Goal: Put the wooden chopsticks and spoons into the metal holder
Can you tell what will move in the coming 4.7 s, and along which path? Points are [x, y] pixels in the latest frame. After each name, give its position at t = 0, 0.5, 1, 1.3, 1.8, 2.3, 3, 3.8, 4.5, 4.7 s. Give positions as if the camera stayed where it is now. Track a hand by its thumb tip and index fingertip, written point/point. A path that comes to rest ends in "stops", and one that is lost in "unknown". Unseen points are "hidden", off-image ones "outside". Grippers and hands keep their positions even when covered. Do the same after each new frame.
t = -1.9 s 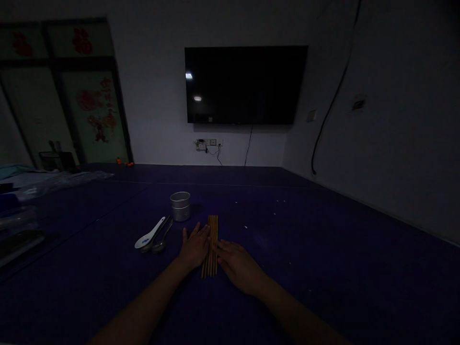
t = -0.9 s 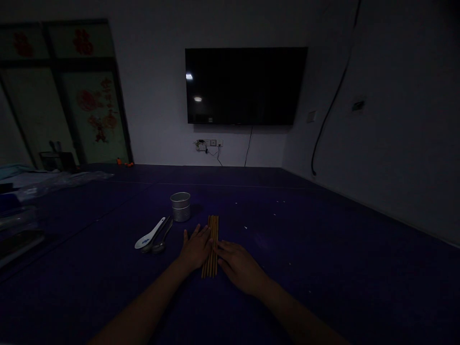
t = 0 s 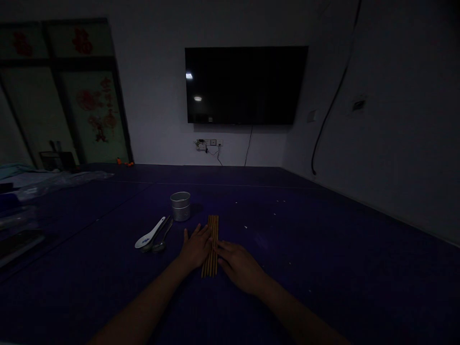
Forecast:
left hand: [211, 238]/[213, 230] [210, 238]/[211, 230] [210, 237]/[212, 229] [211, 238]/[211, 229] [209, 238]/[211, 229] [206, 240]/[211, 229] [206, 238]/[209, 230] [217, 251]/[218, 248] [217, 253]/[217, 253] [219, 251]/[217, 253]
right hand: [220, 262]/[208, 249] [220, 261]/[208, 249] [220, 262]/[208, 251] [220, 261]/[208, 251] [220, 261]/[208, 252] [220, 261]/[207, 252] [220, 262]/[207, 252] [222, 258]/[215, 258] stops

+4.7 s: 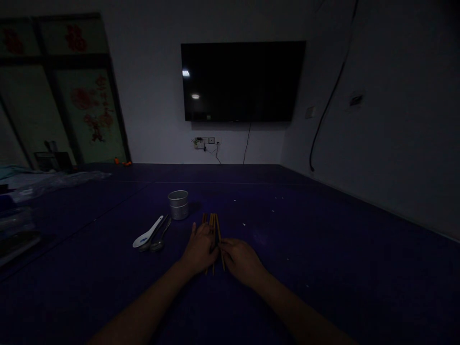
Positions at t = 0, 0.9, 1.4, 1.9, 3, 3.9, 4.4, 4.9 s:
left hand: [218, 249]/[216, 251] [208, 238]/[208, 238] [208, 241]/[208, 245] [205, 233]/[198, 226] [207, 234]/[205, 235] [204, 233]/[205, 228] stops
right hand: [224, 252]/[216, 255] [225, 252]/[216, 253] [224, 253]/[214, 251] [220, 254]/[210, 248] [216, 257]/[206, 246] stops

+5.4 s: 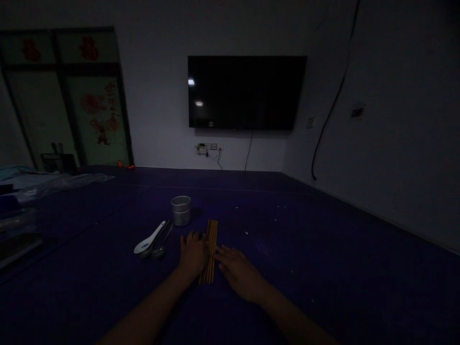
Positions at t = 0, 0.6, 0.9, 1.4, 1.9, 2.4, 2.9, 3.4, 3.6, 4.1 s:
bunch of wooden chopsticks: [211, 251] [210, 251] [211, 251] [211, 250] [210, 250] [211, 250] [209, 251] [209, 251] [209, 251] [211, 233]
left hand: [206, 243]/[207, 237] [206, 242]/[206, 237] [208, 241]/[205, 236] [208, 242]/[206, 236] [208, 241]/[207, 235] [208, 242]/[207, 235] [208, 242]/[206, 235] [207, 241]/[205, 236] [206, 236]/[203, 239] [165, 227]/[161, 229]

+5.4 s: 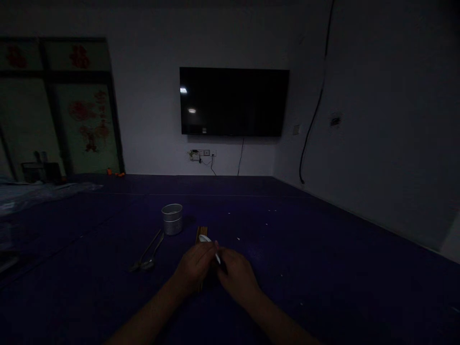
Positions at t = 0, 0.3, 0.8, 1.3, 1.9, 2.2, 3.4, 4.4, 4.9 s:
white ceramic soup spoon: [210, 246] [212, 243] [213, 246] [216, 247] [220, 254] [219, 255] [214, 250] [212, 259] [213, 260]
left hand: [211, 260]/[220, 248] [211, 259]/[222, 249] [215, 262]/[220, 261] [208, 254]/[217, 253] [203, 252]/[209, 254] [202, 251]/[208, 253] [209, 257]/[215, 237] [216, 267]/[215, 254] [215, 267]/[216, 259]
right hand: [218, 265]/[211, 251] [222, 261]/[218, 237] [219, 262]/[212, 250] [223, 258]/[218, 241] [226, 257]/[218, 242] [219, 264]/[217, 244] [214, 261]/[209, 243] [212, 280]/[209, 267] [211, 279]/[210, 264]

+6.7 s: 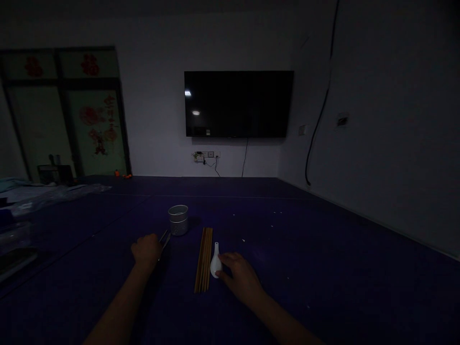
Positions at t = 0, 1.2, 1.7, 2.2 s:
slim metal spoon: [158, 241] [154, 232] [209, 232] [234, 246]
left hand: [156, 244]/[156, 247] [149, 233]/[153, 234] [201, 242]/[208, 235] [222, 259]/[230, 253]
right hand: [219, 273]/[214, 259] [219, 270]/[215, 259] [221, 258]/[216, 251] [236, 242]/[229, 250]

